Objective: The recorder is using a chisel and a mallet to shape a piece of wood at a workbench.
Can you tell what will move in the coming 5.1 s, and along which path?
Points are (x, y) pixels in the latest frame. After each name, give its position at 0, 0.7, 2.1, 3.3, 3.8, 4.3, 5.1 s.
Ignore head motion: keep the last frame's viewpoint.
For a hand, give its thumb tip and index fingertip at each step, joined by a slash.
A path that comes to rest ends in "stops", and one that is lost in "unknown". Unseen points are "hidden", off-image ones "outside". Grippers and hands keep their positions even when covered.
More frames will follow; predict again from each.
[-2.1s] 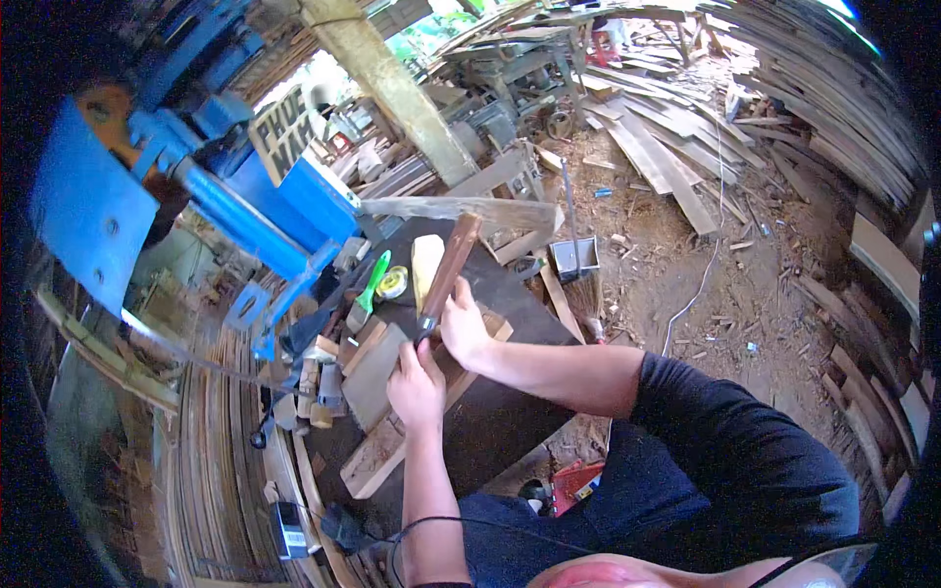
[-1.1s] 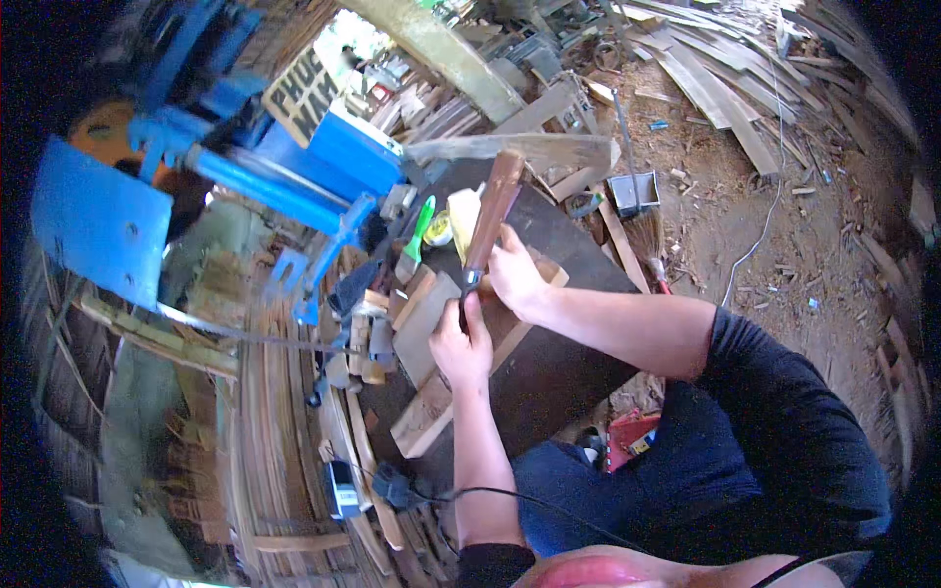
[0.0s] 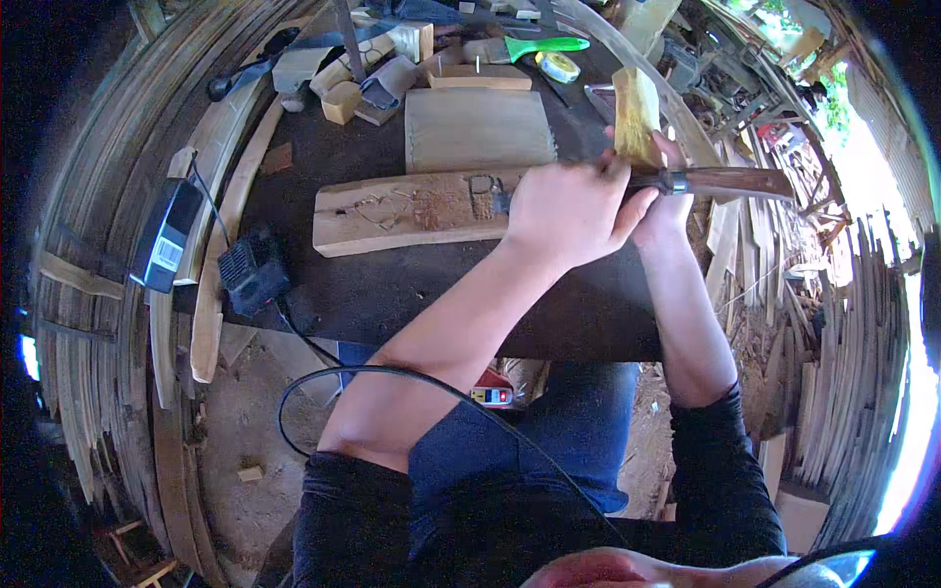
wooden-handled chisel: (676, 182) (682, 179) (666, 147) (645, 154) (648, 148) (652, 158) (630, 147)
yellowish wooden block mallet: (637, 118) (635, 120) (643, 116) (801, 215) (767, 200) (810, 216) (746, 197)
left hand: (649, 197)/(610, 178) (649, 195)/(607, 177) (632, 165)/(589, 166) (610, 169)/(564, 170) (622, 167)/(575, 170) (625, 175)/(580, 175) (607, 170)/(561, 174)
right hand: (662, 136)/(623, 122) (660, 130)/(618, 119) (663, 137)/(637, 122) (812, 244)/(796, 224) (797, 235)/(782, 220) (813, 239)/(799, 221) (784, 230)/(772, 215)

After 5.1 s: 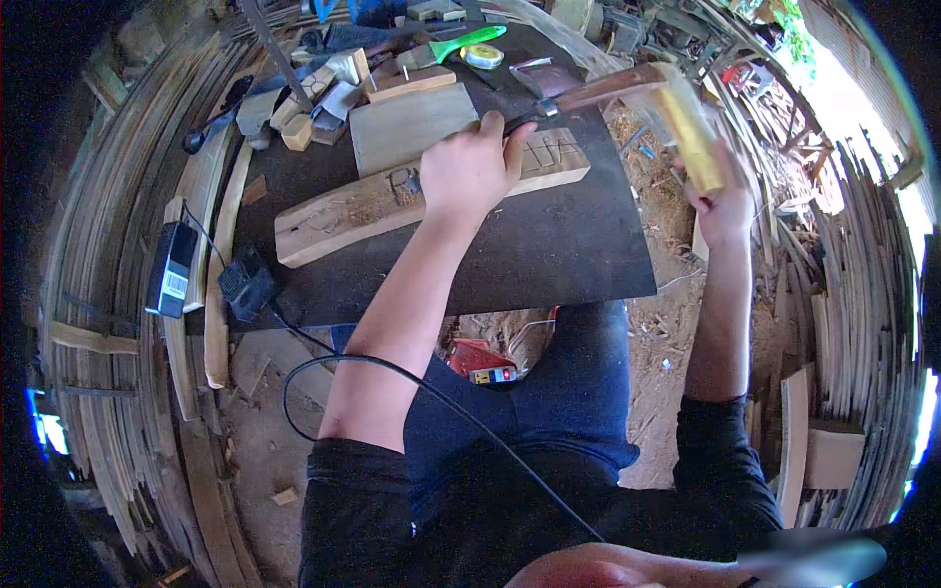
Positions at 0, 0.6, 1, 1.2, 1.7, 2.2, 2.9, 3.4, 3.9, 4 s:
wooden-handled chisel: (550, 107) (546, 109) (560, 115) (564, 120) (564, 107) (564, 110) (526, 123) (513, 124) (514, 135) (512, 147)
yellowish wooden block mallet: (688, 129) (684, 131) (693, 143) (711, 129) (733, 119) (750, 115) (669, 175) (641, 187) (673, 198) (683, 206)
left hand: (532, 132)/(493, 147) (530, 133)/(491, 148) (535, 136)/(497, 150) (541, 140)/(501, 151) (542, 132)/(502, 146) (543, 137)/(504, 149) (511, 140)/(475, 153) (498, 140)/(456, 149) (499, 153)/(457, 163) (497, 164)/(457, 174)
right hand: (733, 151)/(719, 141) (731, 147)/(714, 135) (734, 155)/(716, 140) (746, 151)/(728, 135) (774, 150)/(755, 123) (783, 149)/(764, 122) (679, 203)/(686, 180) (636, 216)/(649, 191) (655, 226)/(676, 210) (663, 225)/(684, 215)

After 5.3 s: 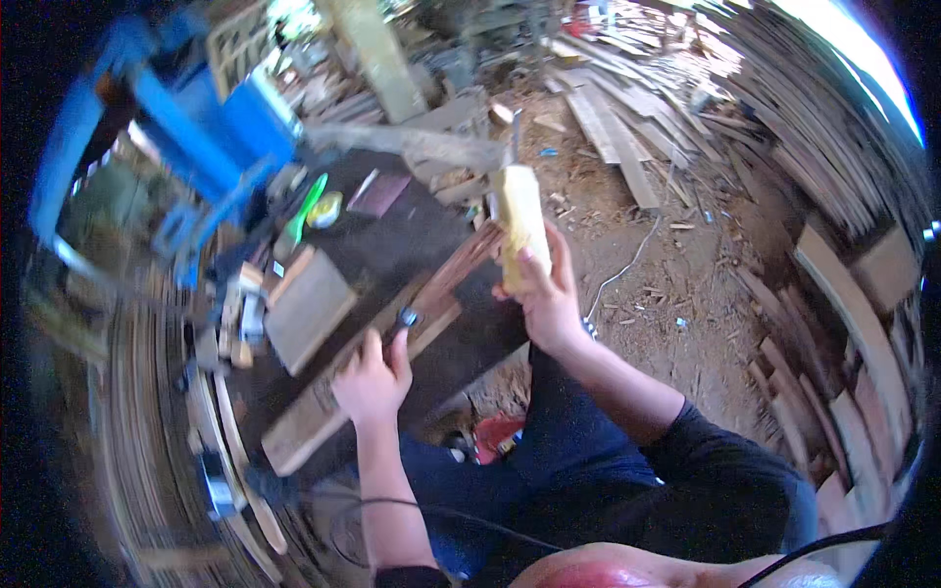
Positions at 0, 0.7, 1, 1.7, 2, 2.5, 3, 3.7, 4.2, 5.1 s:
wooden-handled chisel: (418, 307) (428, 301) (437, 306) (414, 291) (417, 289) (410, 293) (395, 286) (408, 299) (436, 308) (445, 365)
yellowish wooden block mallet: (522, 229) (559, 204) (571, 210) (595, 193) (593, 181) (603, 169) (559, 192) (598, 164) (574, 175) (400, 283)
left hand: (400, 333)/(374, 345) (418, 322)/(388, 339) (420, 333)/(393, 335) (412, 318)/(382, 311) (410, 316)/(386, 310) (405, 318)/(385, 320) (397, 316)/(376, 319) (400, 322)/(382, 324) (429, 331)/(400, 318) (412, 372)/(390, 371)
right hand: (526, 245)/(527, 222) (596, 237)/(584, 198) (607, 252)/(597, 198) (640, 239)/(628, 186) (640, 228)/(626, 182) (641, 209)/(630, 171) (597, 254)/(608, 199) (611, 224)/(611, 179) (627, 207)/(612, 190) (429, 320)/(428, 278)

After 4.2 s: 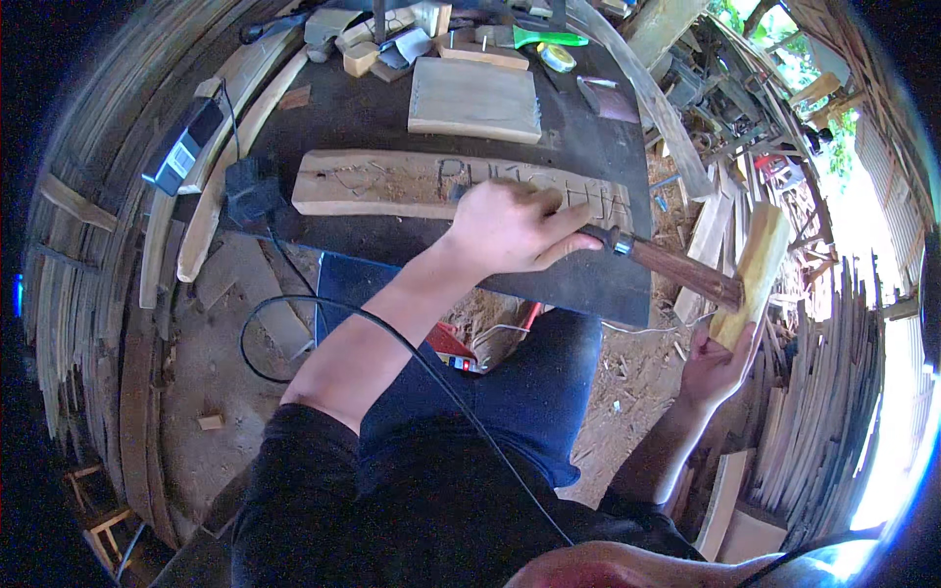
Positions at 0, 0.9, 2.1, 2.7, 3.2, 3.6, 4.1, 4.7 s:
wooden-handled chisel: (620, 243) (561, 282) (617, 235) (619, 251) (620, 247) (617, 242) (618, 226) (613, 213)
yellowish wooden block mallet: (748, 276) (601, 190) (581, 197) (578, 207) (707, 321) (764, 363) (744, 331) (733, 307)
left hand: (591, 249)/(581, 213) (544, 261)/(514, 236) (589, 236)/(554, 216) (590, 251)/(566, 221) (595, 247)/(559, 220) (591, 250)/(555, 221) (589, 234)/(556, 204) (582, 221)/(548, 191)
right hand: (756, 330)/(751, 309) (608, 244)/(607, 209) (605, 240)/(605, 222) (621, 250)/(616, 206) (686, 356)/(717, 316) (732, 404)/(762, 378) (738, 383)/(755, 349) (697, 345)/(686, 350)

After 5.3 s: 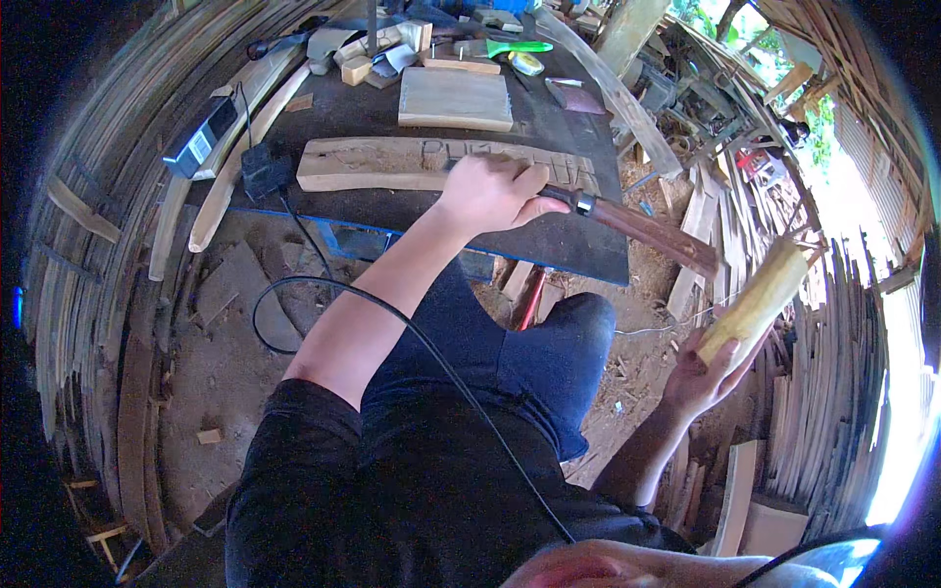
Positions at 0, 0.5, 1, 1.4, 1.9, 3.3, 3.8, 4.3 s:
wooden-handled chisel: (587, 204) (583, 204) (582, 194) (564, 186) (563, 186) (576, 187) (576, 174) (563, 173)
yellowish wooden block mallet: (754, 304) (723, 296) (787, 344) (708, 301) (779, 378) (722, 296) (739, 260) (690, 247)
left hand: (561, 209)/(528, 182) (558, 213)/(525, 183) (553, 200)/(521, 174) (539, 193)/(505, 171) (538, 194)/(505, 168) (550, 197)/(517, 172) (552, 181)/(517, 162) (543, 179)/(512, 161)
right hand: (738, 344)/(763, 325) (719, 341)/(730, 312) (655, 352)/(667, 292) (689, 424)/(653, 419) (745, 402)/(761, 379) (710, 346)/(747, 308) (740, 297)/(748, 275) (707, 290)/(715, 269)

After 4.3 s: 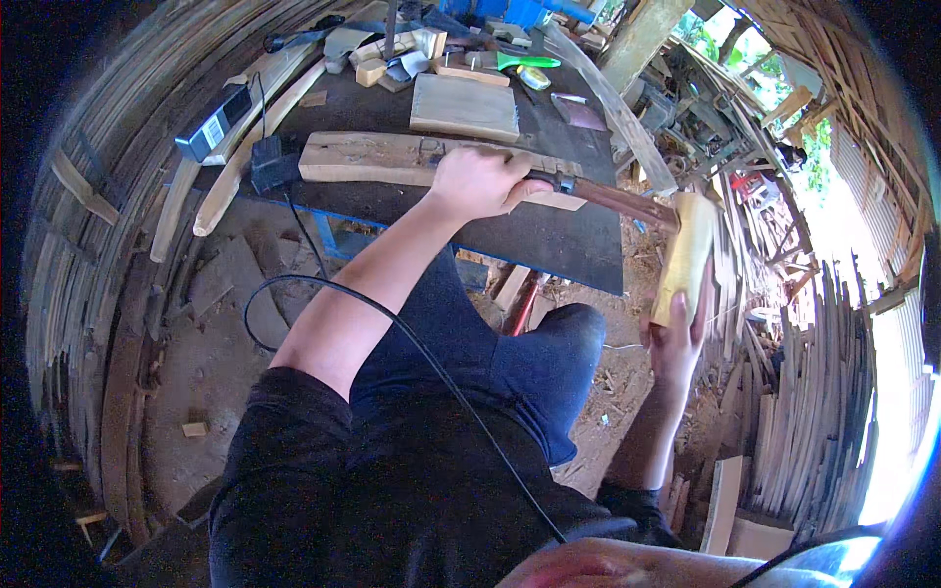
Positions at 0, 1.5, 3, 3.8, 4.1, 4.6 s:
wooden-handled chisel: (568, 184) (626, 294) (655, 308) (645, 295) (629, 288) (607, 299)
yellowish wooden block mallet: (685, 260) (707, 360) (782, 376) (749, 416) (740, 417) (720, 391)
wooden plank with lettering: (443, 163) (547, 238) (561, 227) (553, 224) (540, 223) (547, 228)
left hand: (548, 188)/(519, 169) (607, 286)/(585, 261) (627, 309)/(610, 263) (621, 300)/(603, 256) (610, 293)/(589, 251) (597, 299)/(571, 257)
right hand: (700, 301)/(708, 282) (703, 384)/(713, 365) (735, 427)/(746, 397) (680, 487)/(682, 479) (670, 484)/(658, 470) (691, 418)/(721, 409)

